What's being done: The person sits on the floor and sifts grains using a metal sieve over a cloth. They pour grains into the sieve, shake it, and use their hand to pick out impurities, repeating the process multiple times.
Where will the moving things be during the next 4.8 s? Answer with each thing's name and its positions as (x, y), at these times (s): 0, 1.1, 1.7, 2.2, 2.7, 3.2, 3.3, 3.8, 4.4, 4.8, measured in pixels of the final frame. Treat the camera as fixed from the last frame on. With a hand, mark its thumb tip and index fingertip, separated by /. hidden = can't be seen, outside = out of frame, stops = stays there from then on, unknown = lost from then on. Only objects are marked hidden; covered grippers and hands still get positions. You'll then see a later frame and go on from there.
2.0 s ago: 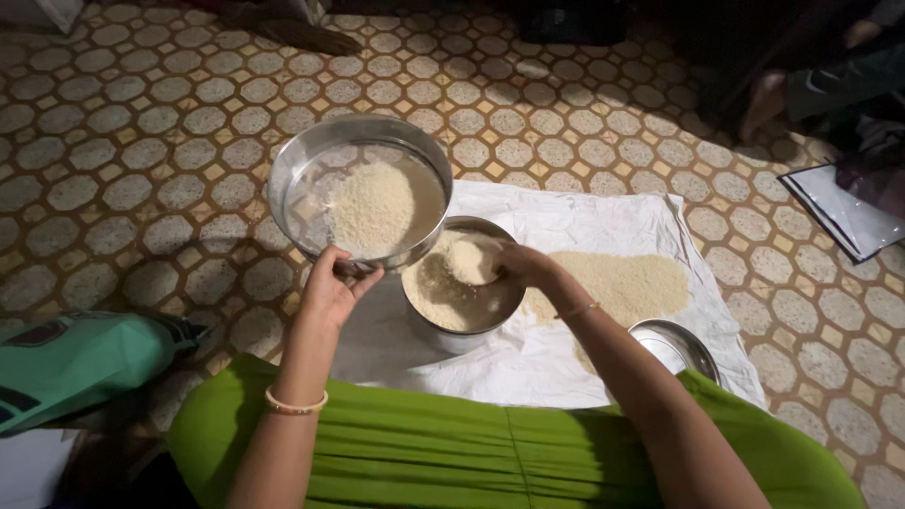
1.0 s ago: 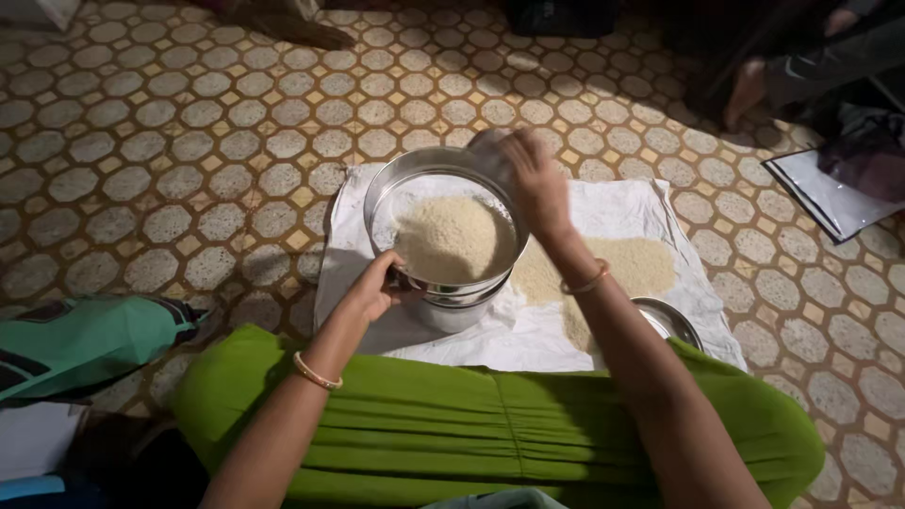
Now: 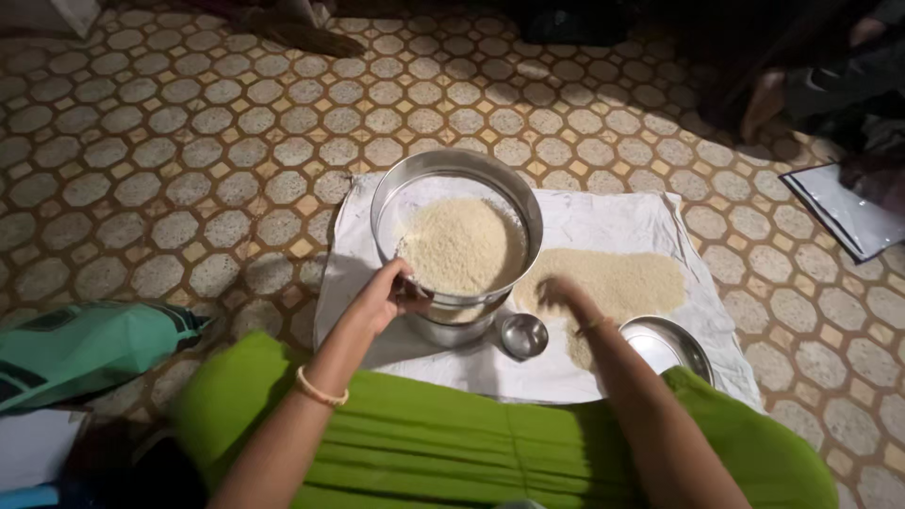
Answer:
round metal sieve: (457, 228) (456, 241) (471, 238) (485, 250) (466, 246) (458, 248) (456, 247) (451, 256) (454, 266) (478, 273)
left hand: (407, 266)/(408, 276) (392, 222)/(397, 223) (392, 235)/(399, 236) (416, 235)/(414, 225) (400, 222)/(396, 213) (391, 217)/(383, 225) (389, 221)/(379, 231) (398, 213)/(371, 196) (398, 216)/(390, 218) (414, 216)/(412, 218)
right hand: (534, 304)/(533, 291) (561, 252)/(536, 259) (584, 226)/(545, 241) (579, 231)/(538, 247) (554, 247)/(538, 263) (530, 243)/(523, 254) (530, 239)/(522, 248) (535, 246)/(523, 248) (526, 277)/(520, 272) (547, 264)/(537, 284)

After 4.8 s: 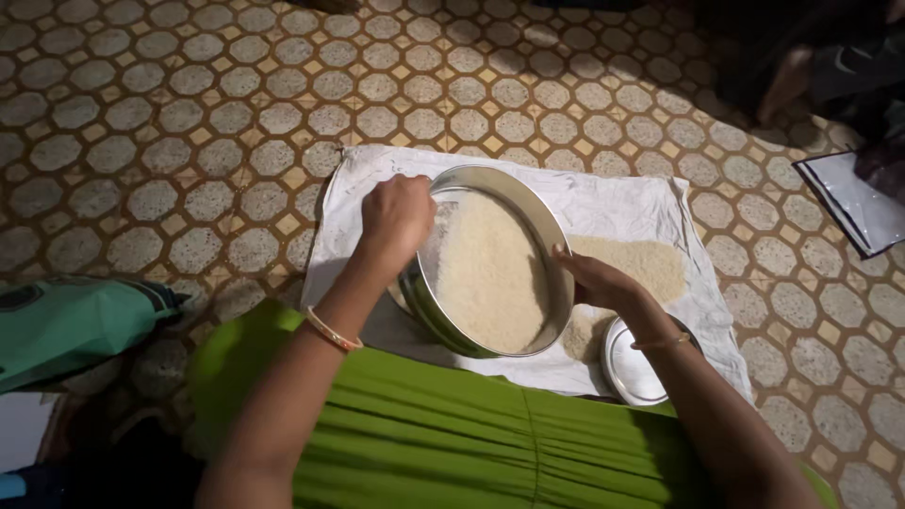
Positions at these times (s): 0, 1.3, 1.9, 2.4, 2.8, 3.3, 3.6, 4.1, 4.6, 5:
round metal sieve: (488, 262) (471, 258) (473, 251) (473, 251) (463, 256) stops
left hand: (421, 198)/(419, 200) (389, 270)/(372, 250) (427, 237)/(417, 218) (470, 274)/(469, 275) (453, 254)/(457, 251) (426, 268)/(427, 261) (428, 267)/(430, 270) (410, 251)/(421, 253) (411, 242)/(428, 240) (423, 231)/(443, 227)
right hand: (558, 250)/(545, 269) (545, 223)/(536, 210) (571, 243)/(562, 233) (556, 242)/(546, 233) (552, 243)/(545, 235) (525, 251)/(546, 218) (527, 250)/(548, 217) (514, 415)/(473, 390) (566, 493)/(510, 439) (547, 248)/(551, 207)

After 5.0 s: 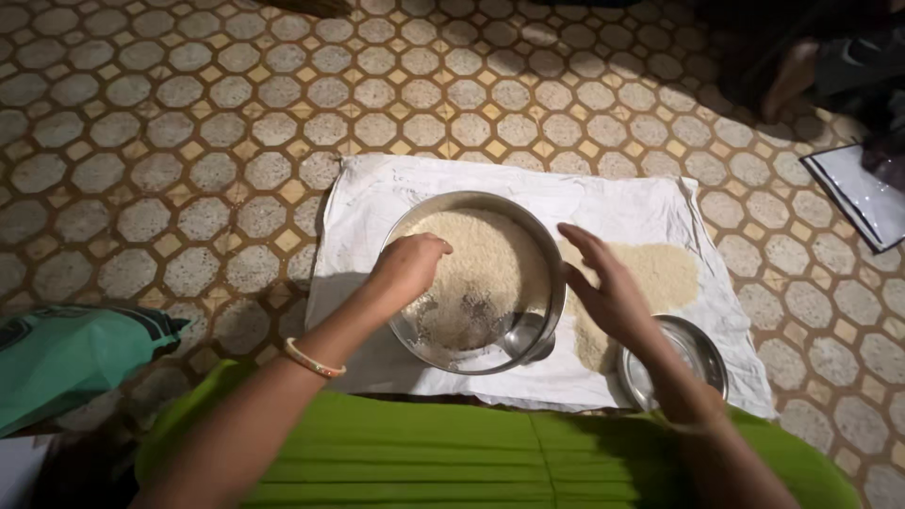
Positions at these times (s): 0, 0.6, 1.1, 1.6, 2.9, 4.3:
left hand: (426, 255)/(446, 249) (426, 258)/(452, 252) (444, 291)/(448, 289) (474, 289)/(472, 290) (468, 276)/(462, 284) (467, 270)/(463, 262)
right hand: (559, 273)/(562, 229) (550, 290)/(551, 252) (548, 289)/(550, 253) (550, 283)/(551, 246) stops

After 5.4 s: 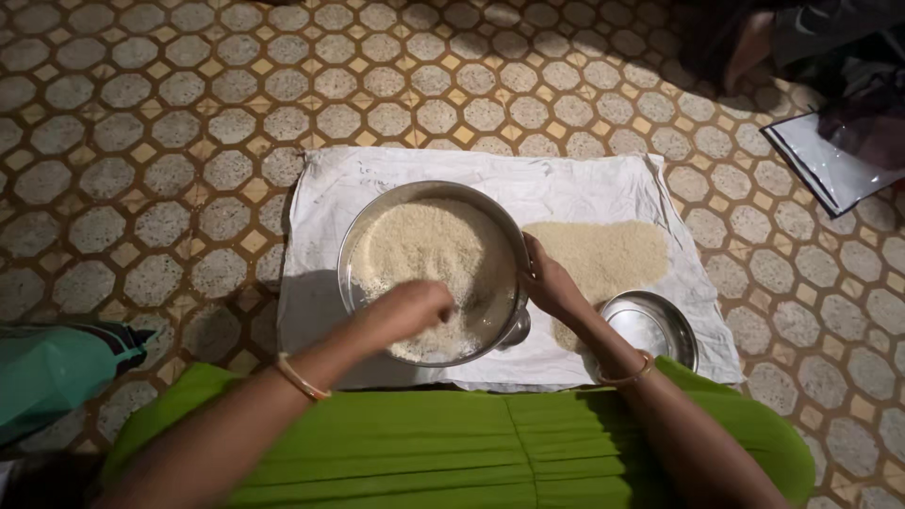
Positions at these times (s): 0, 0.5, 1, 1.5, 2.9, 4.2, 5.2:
left hand: (443, 316)/(441, 318) (409, 269)/(421, 260) (383, 278)/(398, 277) (385, 291)/(392, 290) (432, 350)/(459, 314) (466, 266)/(465, 264) (469, 266)/(462, 267)

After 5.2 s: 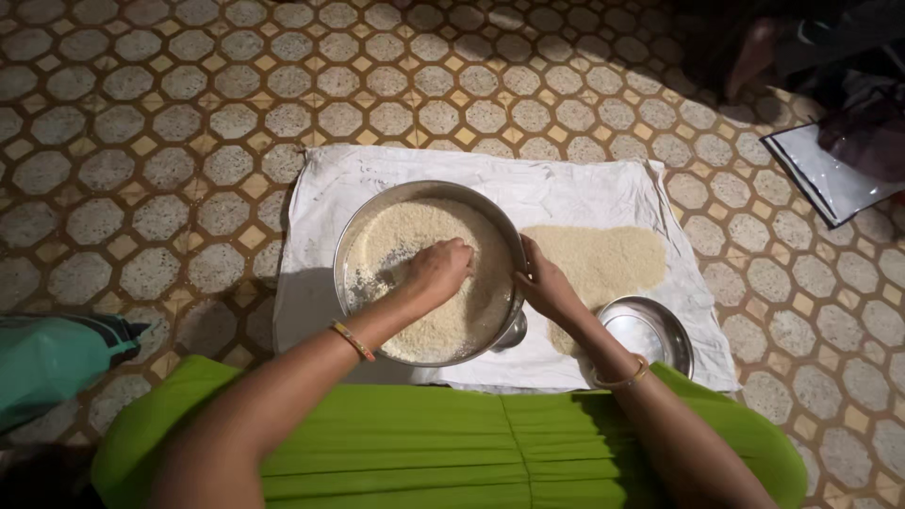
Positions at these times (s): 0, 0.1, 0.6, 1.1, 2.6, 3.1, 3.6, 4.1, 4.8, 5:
round metal sieve: (430, 274) (430, 276) (430, 275) (431, 272) (447, 280) (452, 281) (448, 284) (451, 279) (447, 274) (445, 269)
left hand: (469, 268)/(462, 270) (466, 257)/(458, 262) (463, 286)/(467, 286) (459, 256)/(464, 250) (374, 221)/(380, 209) (373, 220)/(382, 214) (360, 216)/(379, 213) (371, 215)/(378, 210) (368, 221)/(373, 205) (363, 222)/(369, 205)
right hand: (516, 275)/(521, 236) (516, 276)/(521, 237) (514, 276)/(522, 237) (509, 264)/(520, 236) (426, 302)/(422, 292) (415, 308)/(394, 298) (396, 322)/(401, 317) (414, 251)/(404, 233) (482, 277)/(462, 270) (484, 245)/(469, 215)

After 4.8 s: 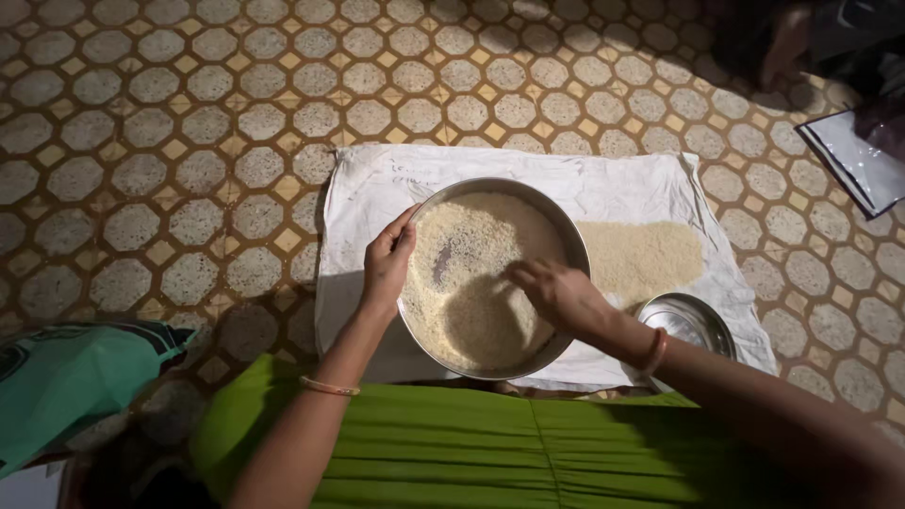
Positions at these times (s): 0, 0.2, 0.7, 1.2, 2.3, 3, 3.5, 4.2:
right hand: (528, 280)/(506, 273) (530, 249)/(515, 218) (474, 262)/(470, 256) (432, 251)/(433, 240) (485, 280)/(477, 276) (440, 279)/(435, 277) (437, 277)/(436, 279) (457, 242)/(457, 241)

